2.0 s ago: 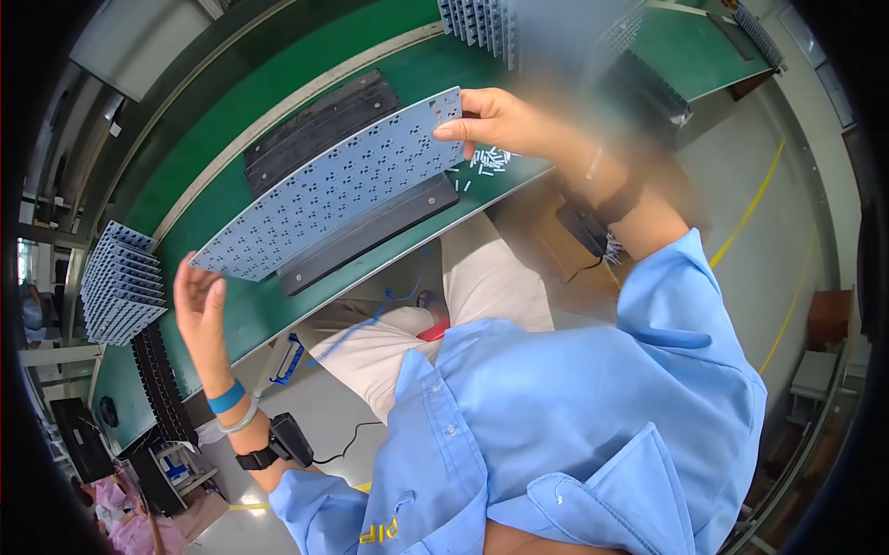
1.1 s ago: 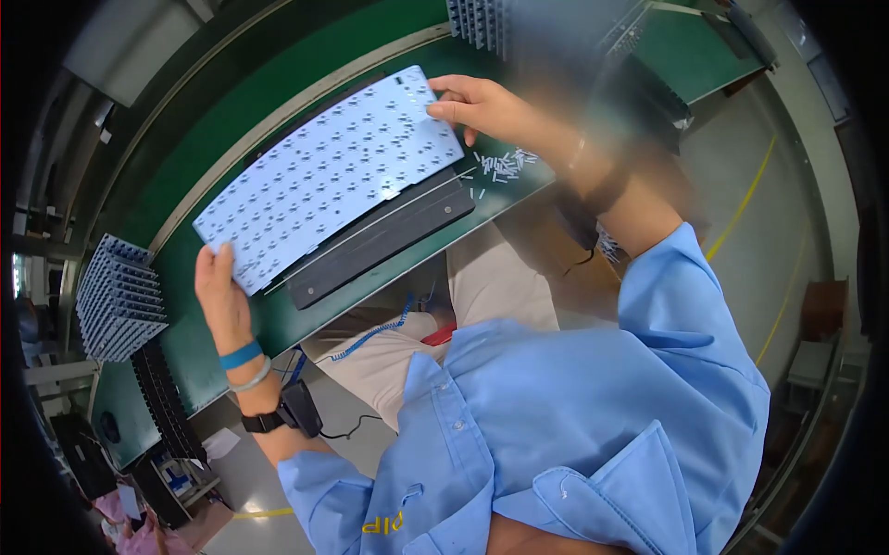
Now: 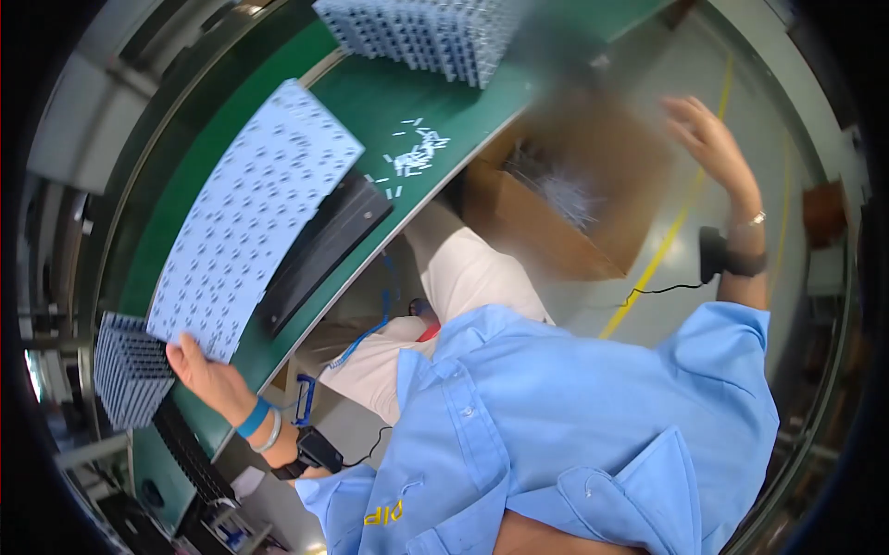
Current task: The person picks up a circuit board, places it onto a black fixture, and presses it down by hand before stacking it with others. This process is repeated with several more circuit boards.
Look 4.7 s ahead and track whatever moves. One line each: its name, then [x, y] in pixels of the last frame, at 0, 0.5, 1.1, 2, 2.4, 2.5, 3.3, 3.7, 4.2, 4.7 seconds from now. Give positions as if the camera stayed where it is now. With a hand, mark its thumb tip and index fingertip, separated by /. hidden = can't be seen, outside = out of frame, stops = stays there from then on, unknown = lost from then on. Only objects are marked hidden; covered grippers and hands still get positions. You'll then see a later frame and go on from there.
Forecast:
light blue circuit board: [250, 219] [263, 225] [272, 220] [281, 224] [288, 216] [287, 217] [239, 189] [127, 335] [172, 326] [173, 249]
left hand: [180, 339]/[182, 332] [194, 326]/[193, 320] [208, 320]/[202, 308] [220, 304]/[217, 295] [230, 304]/[228, 300] [225, 299]/[225, 298] [188, 293]/[192, 291] [181, 442]/[173, 426] [198, 449]/[190, 432] [197, 392]/[189, 388]
right hand: [670, 127]/[666, 114] [339, 131]/[344, 121] [357, 124]/[357, 112] [384, 119]/[378, 108] [392, 116]/[390, 108] [380, 117]/[384, 111] [304, 82]/[309, 69] [235, 274]/[237, 258] [315, 226]/[311, 215] [238, 191]/[243, 180]

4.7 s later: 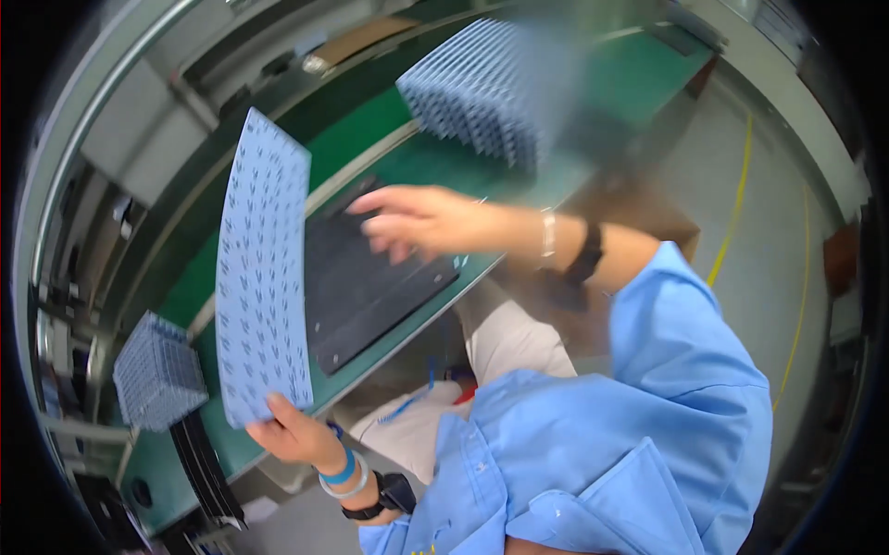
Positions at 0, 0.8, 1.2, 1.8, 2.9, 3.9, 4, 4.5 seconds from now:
light blue circuit board: [264, 271] [539, 117] [544, 119] [535, 119] [541, 114] hidden hidden hidden
light blue circuit board: hidden hidden hidden hidden hidden [163, 393] [152, 425] [240, 360]
left hand: [270, 400]/[258, 396] [362, 328]/[359, 315] [326, 347]/[324, 335] [327, 349]/[324, 335] [272, 381]/[268, 368] [128, 410]/[141, 416] [117, 432]/[129, 434] [187, 403]/[188, 407]
right hand: [376, 227]/[363, 222] [605, 59]/[595, 50] [570, 82]/[559, 78] [562, 81]/[547, 80] [577, 82]/[567, 72] [428, 272]/[416, 273] [424, 274]/[412, 278] [367, 227]/[352, 171]

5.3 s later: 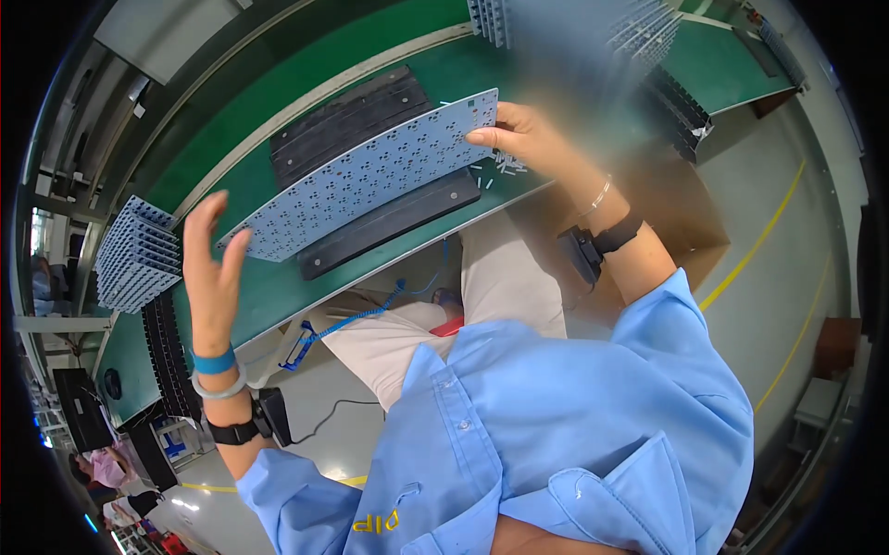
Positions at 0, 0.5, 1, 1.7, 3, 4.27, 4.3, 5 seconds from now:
light blue circuit board: [364, 178] [345, 171] [351, 162] [317, 157] [295, 137] [347, 189] [345, 193] [370, 167]
left hand: [244, 234]/[230, 204] [266, 230]/[266, 229] [268, 226]/[270, 229] [224, 234]/[232, 232] [202, 271]/[207, 262] [262, 251]/[259, 266] [264, 252]/[261, 266] [274, 230]/[267, 232]
right hand: [469, 137]/[455, 125] [461, 127]/[460, 117] [451, 125]/[457, 124] [432, 118]/[440, 122] [723, 226]/[729, 213] [502, 128]/[503, 115] [505, 129]/[505, 113] [484, 119]/[490, 115]

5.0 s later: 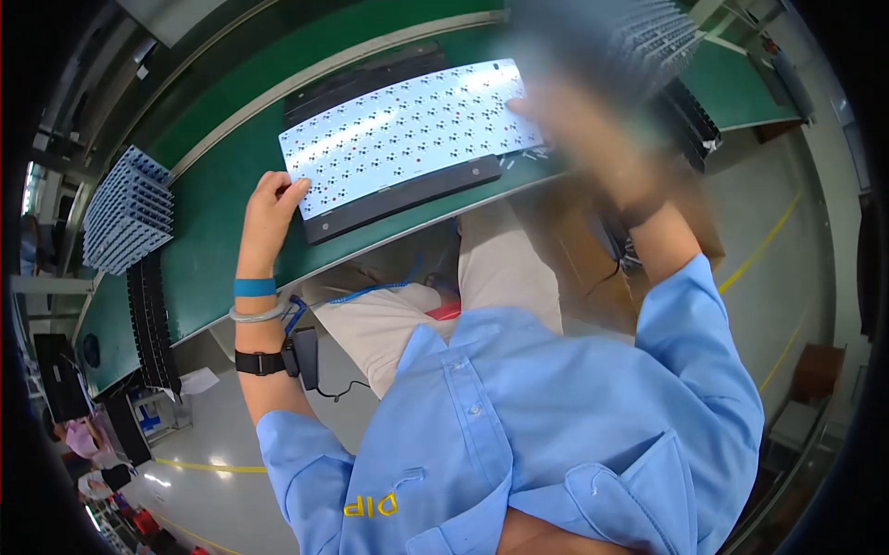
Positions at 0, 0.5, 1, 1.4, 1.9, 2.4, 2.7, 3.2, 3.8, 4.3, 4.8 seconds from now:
light blue circuit board: [408, 132] [347, 119] [224, 220] [239, 209] [253, 140] [483, 15] outside [638, 52] [622, 53] [616, 55] [652, 38]
left hand: [303, 183]/[293, 186] [248, 188]/[251, 172] [191, 328]/[186, 305] [197, 325]/[193, 304] [210, 254]/[192, 243] [420, 223]/[435, 202] [365, 196]/[368, 171] [314, 194]/[312, 178] [312, 199]/[312, 184] stops
right hand: [514, 102]/[516, 101] [478, 59]/[476, 51] [326, 207]/[329, 193] [446, 166]/[446, 155] [447, 89]/[433, 86] outside [696, 8]/outside [659, 37]/[648, 23] [637, 41]/[629, 33] [631, 43]/[618, 32] [617, 77]/[605, 54]

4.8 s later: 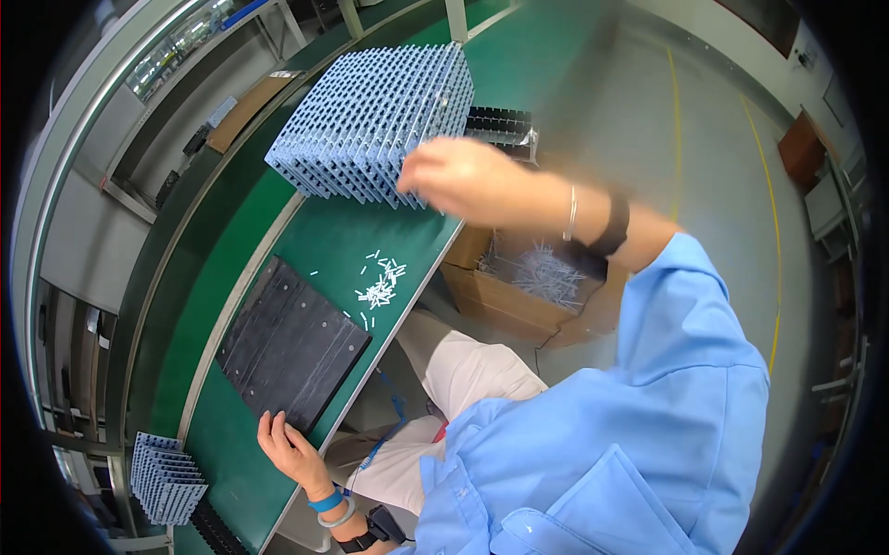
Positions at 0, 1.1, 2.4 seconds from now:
left hand: [285, 428]/[280, 417] [283, 451]/[277, 441] [172, 515]/[170, 511]
right hand: [436, 191]/[409, 183] [435, 165]/[430, 142] [371, 393]/[353, 394]

